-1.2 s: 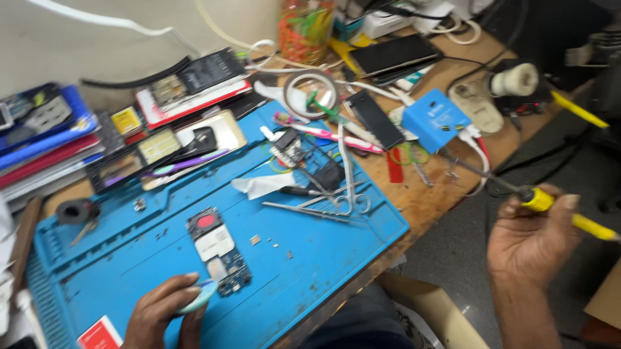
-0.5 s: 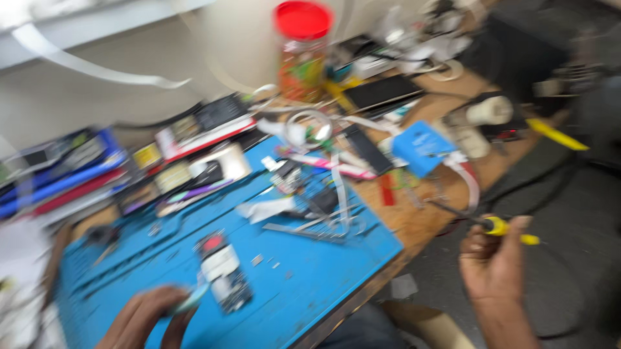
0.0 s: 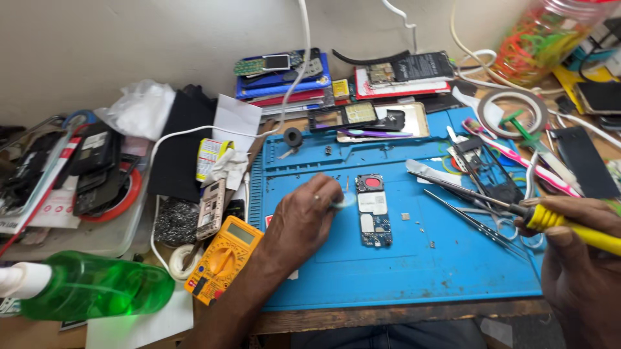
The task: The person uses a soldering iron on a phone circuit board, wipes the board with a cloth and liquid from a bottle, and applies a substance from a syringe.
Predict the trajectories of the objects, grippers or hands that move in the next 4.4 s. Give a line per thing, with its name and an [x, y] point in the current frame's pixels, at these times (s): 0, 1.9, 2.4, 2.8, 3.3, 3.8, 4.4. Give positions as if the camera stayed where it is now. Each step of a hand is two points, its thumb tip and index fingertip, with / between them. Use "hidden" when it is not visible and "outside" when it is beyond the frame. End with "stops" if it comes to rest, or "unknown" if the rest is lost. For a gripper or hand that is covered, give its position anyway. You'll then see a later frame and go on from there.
yellow-handled soldering iron: [545, 218] outside outside outside outside outside [500, 251]
small light-blue solder wick spool: [343, 200] hidden hidden hidden hidden [328, 217] [331, 228]
right hand: [558, 226]/[556, 218] outside outside outside outside outside [517, 254]/[504, 239]

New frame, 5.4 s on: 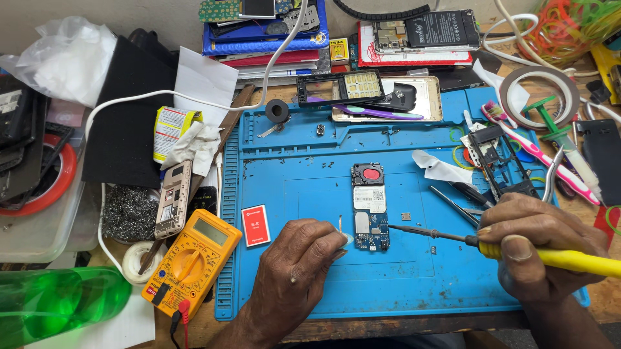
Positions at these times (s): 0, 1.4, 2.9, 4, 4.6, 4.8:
yellow-handled soldering iron: [500, 249] [491, 248] [486, 249] [487, 248] [490, 255] [488, 256]
right hand: [513, 232]/[497, 227] [499, 227]/[487, 224] [492, 230]/[481, 225] [497, 229]/[486, 222] [501, 233]/[486, 230] [498, 235]/[484, 231]

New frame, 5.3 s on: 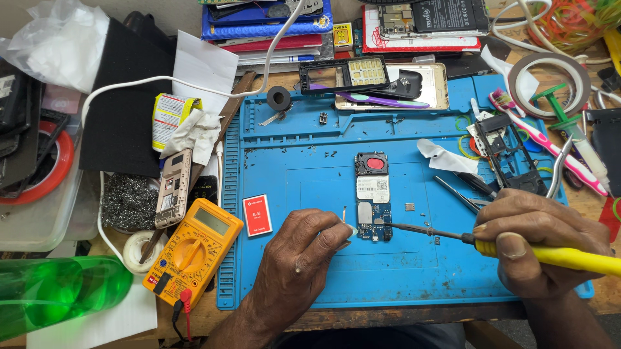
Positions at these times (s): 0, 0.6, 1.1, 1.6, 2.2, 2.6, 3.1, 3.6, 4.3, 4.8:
small light-blue solder wick spool: [350, 231] [353, 232] [346, 237] [329, 230] stops
left hand: [342, 243]/[347, 229] [341, 244]/[353, 230] [343, 252]/[369, 231] stops
right hand: [505, 226]/[492, 224] [511, 227]/[494, 225] [517, 231]/[501, 226] [516, 227]/[501, 225] [517, 226]/[499, 223] [509, 229]/[492, 224] [506, 228]/[492, 225] [503, 228]/[491, 226] [511, 231]/[493, 226] [508, 228]/[493, 225]

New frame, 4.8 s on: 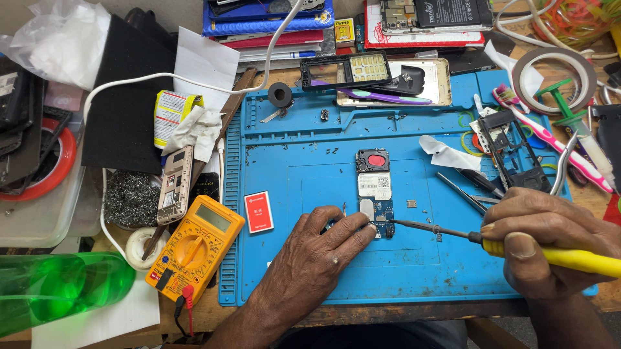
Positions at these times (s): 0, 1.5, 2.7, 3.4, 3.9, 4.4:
right hand: [511, 224]/[495, 221] [517, 221]/[500, 217] [506, 220]/[496, 215] [522, 216]/[505, 212] [521, 220]/[505, 216] [523, 224]/[508, 220]

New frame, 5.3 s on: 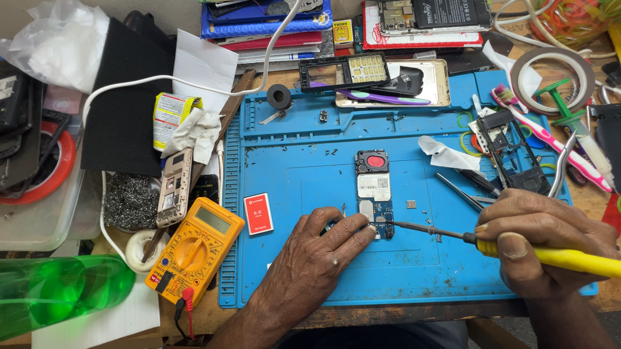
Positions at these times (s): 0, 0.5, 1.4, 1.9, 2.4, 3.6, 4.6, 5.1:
right hand: [508, 226]/[492, 223] [507, 227]/[493, 224] [520, 225]/[505, 219] [517, 226]/[501, 224] [518, 225]/[503, 220] [502, 224]/[493, 218] [510, 218]/[498, 215] [502, 223]/[492, 219]

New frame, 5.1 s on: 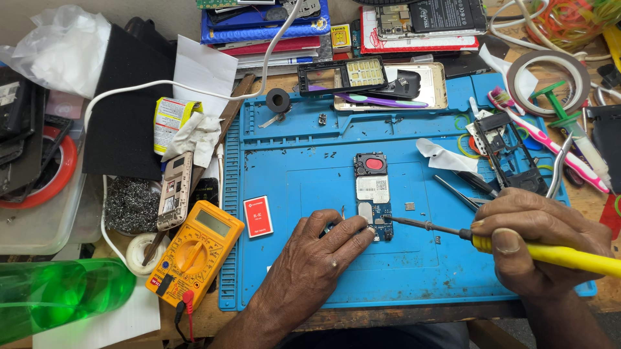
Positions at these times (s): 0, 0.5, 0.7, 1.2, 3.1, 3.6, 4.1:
yellow-handled soldering iron: [493, 244] [492, 243] [491, 243] [492, 244] outside outside outside
right hand: [499, 222]/[489, 219] [497, 222]/[490, 219] [495, 222]/[489, 219] [502, 225]/[490, 220] outside outside outside

